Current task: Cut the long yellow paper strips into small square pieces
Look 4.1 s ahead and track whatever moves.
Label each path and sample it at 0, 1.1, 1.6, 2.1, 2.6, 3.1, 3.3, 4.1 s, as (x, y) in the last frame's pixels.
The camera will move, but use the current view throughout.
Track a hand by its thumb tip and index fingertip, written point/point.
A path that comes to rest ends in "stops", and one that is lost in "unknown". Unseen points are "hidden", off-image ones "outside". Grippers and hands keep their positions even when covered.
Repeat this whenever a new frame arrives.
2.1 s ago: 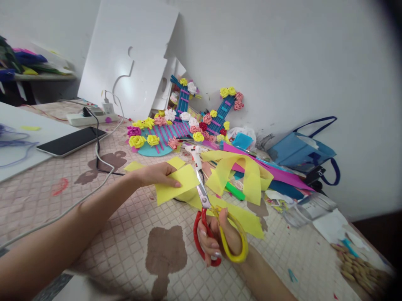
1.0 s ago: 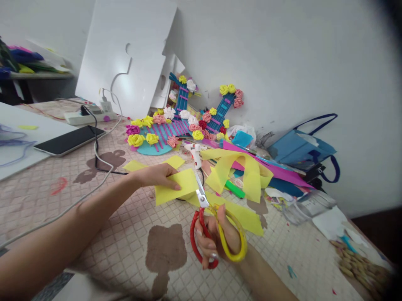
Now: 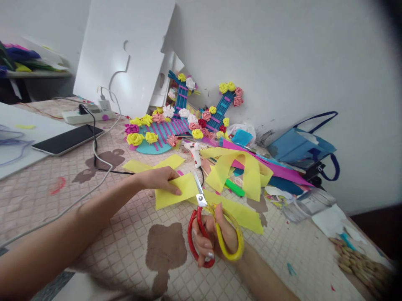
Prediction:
red and yellow scissors: (207, 214) (216, 206) (241, 190) (230, 191) (232, 189) (221, 195) stops
small stack of yellow paper pieces: (177, 191) (174, 164) stops
long yellow paper strip: (195, 198) (195, 198) (195, 198) (202, 199) (209, 200) (213, 232) (213, 231) (214, 215)
left hand: (181, 195)/(176, 194) (173, 156)/(173, 149) (190, 203)/(205, 201) unknown
right hand: (218, 202)/(198, 232) (225, 199)/(207, 216) (241, 188)/(229, 197) (226, 198)/(233, 192) (233, 197)/(235, 189) (225, 202)/(225, 193) (225, 200)/(225, 192) (235, 210)/(228, 210)

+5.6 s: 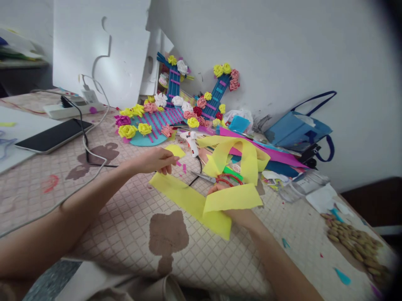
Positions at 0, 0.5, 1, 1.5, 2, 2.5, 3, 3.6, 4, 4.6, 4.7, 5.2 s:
long yellow paper strip: (212, 213) (195, 204) (193, 204) (193, 203) (189, 200) (187, 200) (190, 203) (205, 209) (212, 221) (217, 215) stops
left hand: (180, 160)/(175, 168) (182, 154)/(182, 167) (175, 172)/(176, 168) (172, 185)/(175, 180) (168, 171)/(169, 170) (166, 174)/(168, 170) (168, 178)/(167, 175) (183, 186)/(185, 179) (193, 194)/(193, 186) (190, 190)/(186, 185) (192, 186)/(183, 186) (192, 187)/(184, 186)
right hand: (212, 202)/(211, 198) (212, 196)/(211, 196) (208, 196)/(208, 195) (208, 196)/(207, 194) (205, 200)/(205, 196) (203, 205)/(203, 196) (207, 206)/(211, 206) (227, 216)/(215, 207) (206, 206)/(210, 208) (210, 199)/(215, 200) stops

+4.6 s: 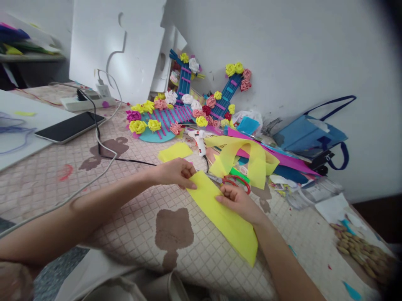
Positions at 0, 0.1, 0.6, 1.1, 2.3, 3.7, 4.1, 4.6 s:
long yellow paper strip: (224, 216) (224, 216) (223, 216) (223, 216) (190, 186) (187, 182) (191, 181) (194, 172)
left hand: (198, 188)/(194, 183) (200, 185)/(191, 183) (200, 185)/(191, 184) (202, 172)/(191, 183) (170, 159)/(165, 159) (167, 159)/(162, 158) (171, 153)/(164, 154) (169, 147)/(163, 148)
right hand: (217, 199)/(222, 201) (217, 198)/(221, 200) (216, 199)/(221, 200) (215, 200)/(221, 202) (214, 206)/(216, 200) (219, 202)/(208, 207) (225, 186)/(222, 181) (221, 186)/(221, 187)

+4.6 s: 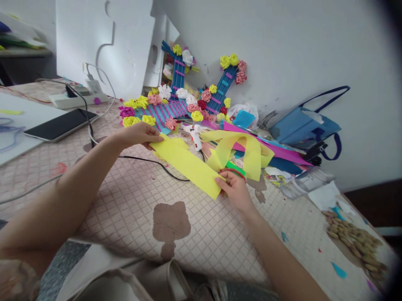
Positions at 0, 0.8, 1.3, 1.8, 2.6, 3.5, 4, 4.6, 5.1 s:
red and yellow scissors: (227, 174) (227, 174) (227, 174) (227, 174) (227, 174) (231, 172) (229, 179) (219, 188) (220, 189)
long yellow paper strip: (189, 166) (173, 181) (171, 187) (170, 191) (167, 188) (163, 174) stops
left hand: (164, 142)/(158, 144) (175, 142)/(173, 136) (200, 174)/(192, 177) (209, 175)/(203, 177) (192, 185)/(190, 182) (188, 158)/(185, 164) (183, 154)/(180, 159) (183, 153)/(181, 159) (184, 161)/(181, 164)
right hand: (216, 179)/(216, 180) (208, 189)/(210, 189) (208, 183)/(210, 186) (204, 185)/(207, 190) (212, 180)/(213, 185) (231, 180)/(233, 174) (245, 178)/(211, 190) (234, 179)/(201, 203) (233, 178)/(203, 207)

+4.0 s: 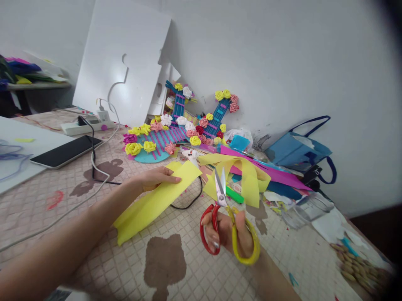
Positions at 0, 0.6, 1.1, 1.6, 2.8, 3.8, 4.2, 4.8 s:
red and yellow scissors: (225, 213) (216, 223) (216, 225) (216, 227) (213, 227) (212, 227) (212, 225) (217, 214)
long yellow paper strip: (158, 201) (158, 202) (158, 205) (156, 207) (154, 207) (154, 211) (153, 213) (159, 202)
left hand: (181, 182)/(179, 187) (181, 182)/(179, 187) (182, 190)/(179, 193) (179, 197)/(174, 195) (175, 197)/(175, 196) (177, 204)/(176, 202) (178, 208)/(178, 206) (183, 185)/(181, 188)
right hand: (242, 211)/(208, 224) (231, 212)/(198, 239) (231, 210)/(200, 245) (230, 212)/(202, 250) (223, 213)/(200, 246) (222, 214)/(202, 249) (222, 212)/(204, 246) (217, 217)/(222, 211)

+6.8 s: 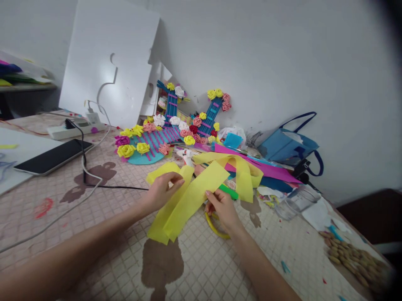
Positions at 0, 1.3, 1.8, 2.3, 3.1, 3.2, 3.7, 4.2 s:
long yellow paper strip: (193, 199) (197, 198) (195, 207) (192, 212) (196, 196) (196, 196) stops
shorter yellow paper strip: (168, 207) (166, 217) stops
left hand: (183, 182)/(183, 181) (193, 190)/(190, 192) (191, 191)/(192, 191) (196, 200)/(190, 204) (195, 204)/(192, 208) (195, 204)/(192, 208) (195, 202)/(191, 205) (194, 204)/(189, 203)
right hand: (206, 191)/(206, 198) (204, 196)/(203, 198) (209, 196)/(207, 195) (204, 196)/(206, 188) (197, 205)/(196, 203) (197, 206)/(196, 204) (196, 205)/(197, 204) (194, 210)/(196, 207)

